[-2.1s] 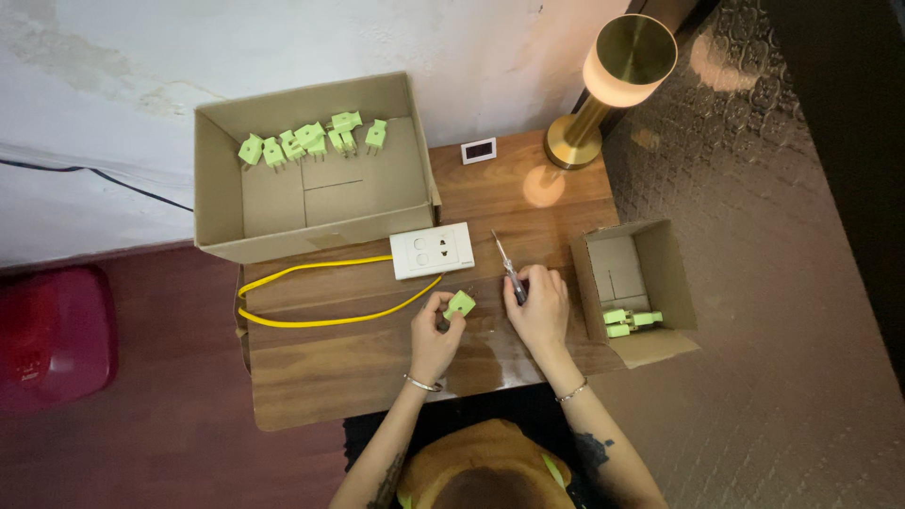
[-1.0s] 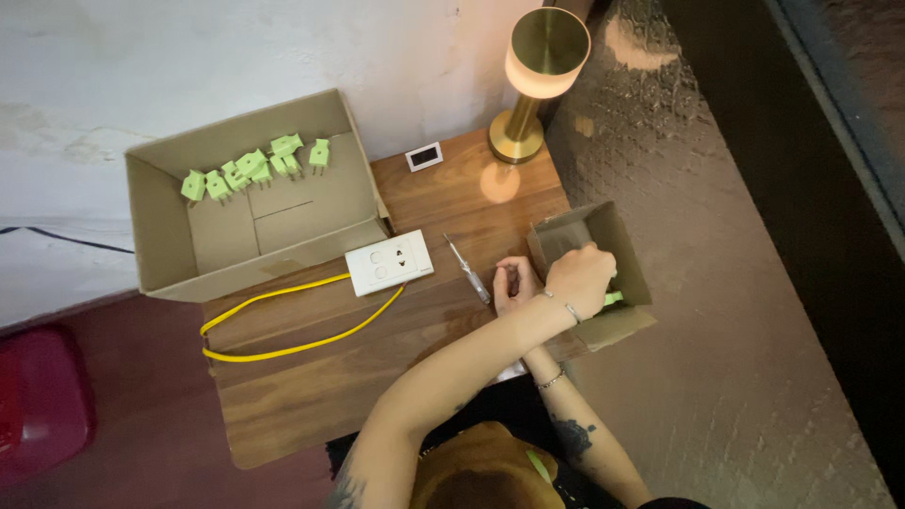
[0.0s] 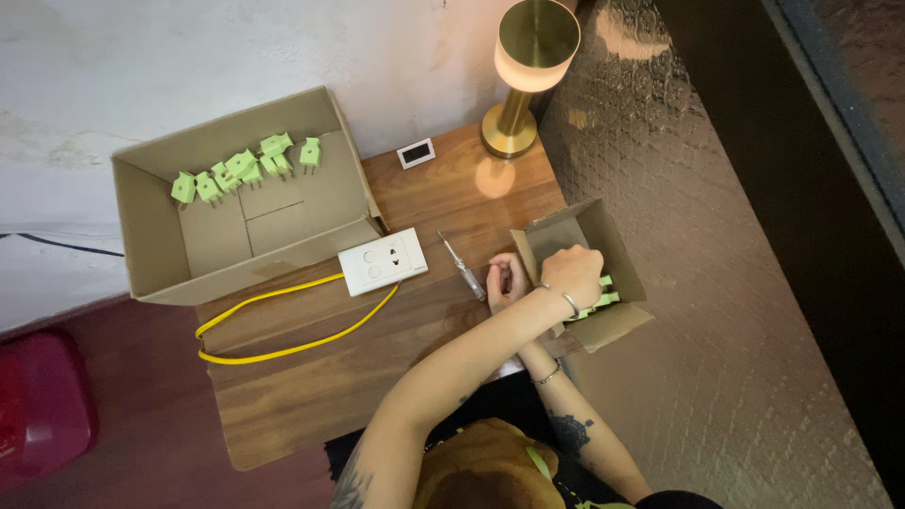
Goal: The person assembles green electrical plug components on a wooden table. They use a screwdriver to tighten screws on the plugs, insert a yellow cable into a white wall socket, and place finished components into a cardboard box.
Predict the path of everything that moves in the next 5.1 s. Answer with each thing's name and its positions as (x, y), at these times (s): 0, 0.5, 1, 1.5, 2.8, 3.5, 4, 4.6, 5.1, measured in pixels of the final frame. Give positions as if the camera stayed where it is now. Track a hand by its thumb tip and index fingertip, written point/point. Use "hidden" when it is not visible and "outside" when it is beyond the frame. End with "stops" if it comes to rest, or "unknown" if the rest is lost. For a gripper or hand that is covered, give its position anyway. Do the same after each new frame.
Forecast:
green electrical plug: (310, 153) (310, 153) (310, 153) (310, 153) (319, 146) (404, 285) (427, 304) stops
left hand: (593, 288)/(588, 279) (584, 313)/(597, 280) (588, 302)/(599, 272) (578, 300)/(592, 274) (318, 163)/(302, 151) (410, 304)/(399, 278) (430, 320)/(420, 299) (436, 316)/(420, 299) (438, 312)/(422, 299)
right hand: (495, 266)/(491, 265) (494, 266)/(491, 265) (496, 265)/(493, 262) (502, 262)/(499, 256) (497, 266)/(494, 262) (493, 268)/(490, 263) (487, 270)/(484, 265) (458, 282)/(470, 275) (465, 279)/(473, 272)

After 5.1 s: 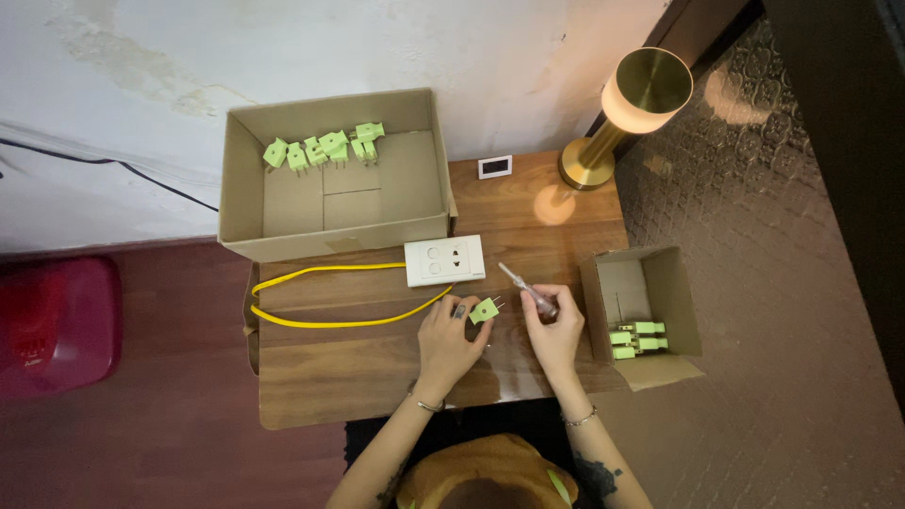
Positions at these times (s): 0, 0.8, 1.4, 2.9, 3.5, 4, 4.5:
clear-handled screwdriver: (527, 290) (507, 299) (501, 300) (498, 301) (505, 295) (503, 295) (497, 294)
right hand: (525, 295)/(534, 290) (490, 300)/(511, 303) (488, 300)/(505, 304) (490, 304)/(494, 298) (492, 299)/(502, 291) (488, 300)/(502, 294) (487, 303)/(498, 298)

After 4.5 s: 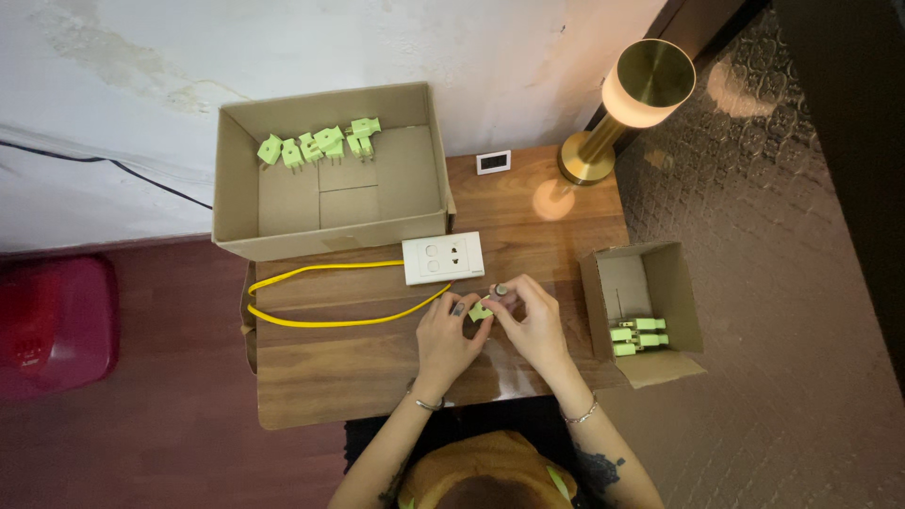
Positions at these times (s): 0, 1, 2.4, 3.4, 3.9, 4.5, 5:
right hand: (486, 302)/(497, 297) (500, 304)/(481, 291) (488, 313)/(482, 301) (492, 307)/(481, 302) (481, 315)/(486, 295) (485, 313)/(480, 283) (479, 318)/(483, 306)

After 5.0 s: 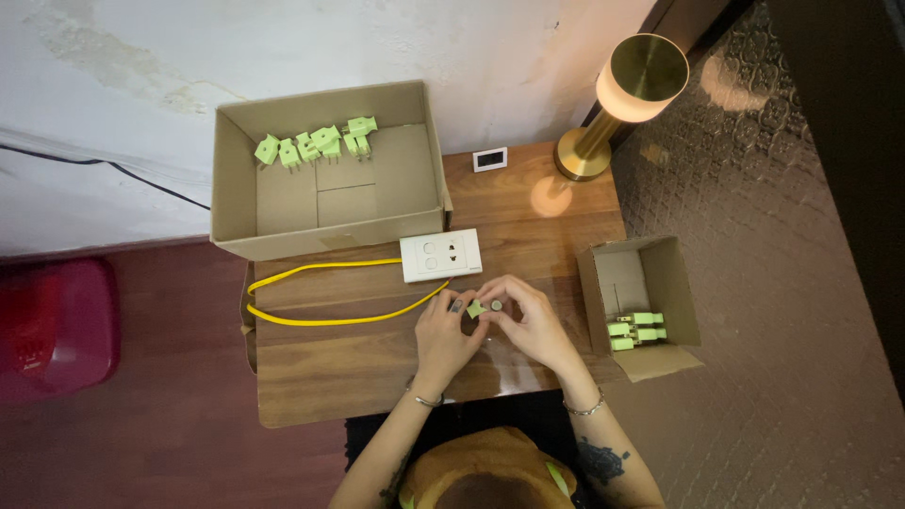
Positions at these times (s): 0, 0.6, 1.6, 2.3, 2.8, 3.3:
right hand: (477, 314)/(481, 301) (476, 317)/(477, 288) (477, 317)/(475, 282) (493, 301)/(474, 293) (475, 315)/(478, 293) (488, 302)/(477, 288)

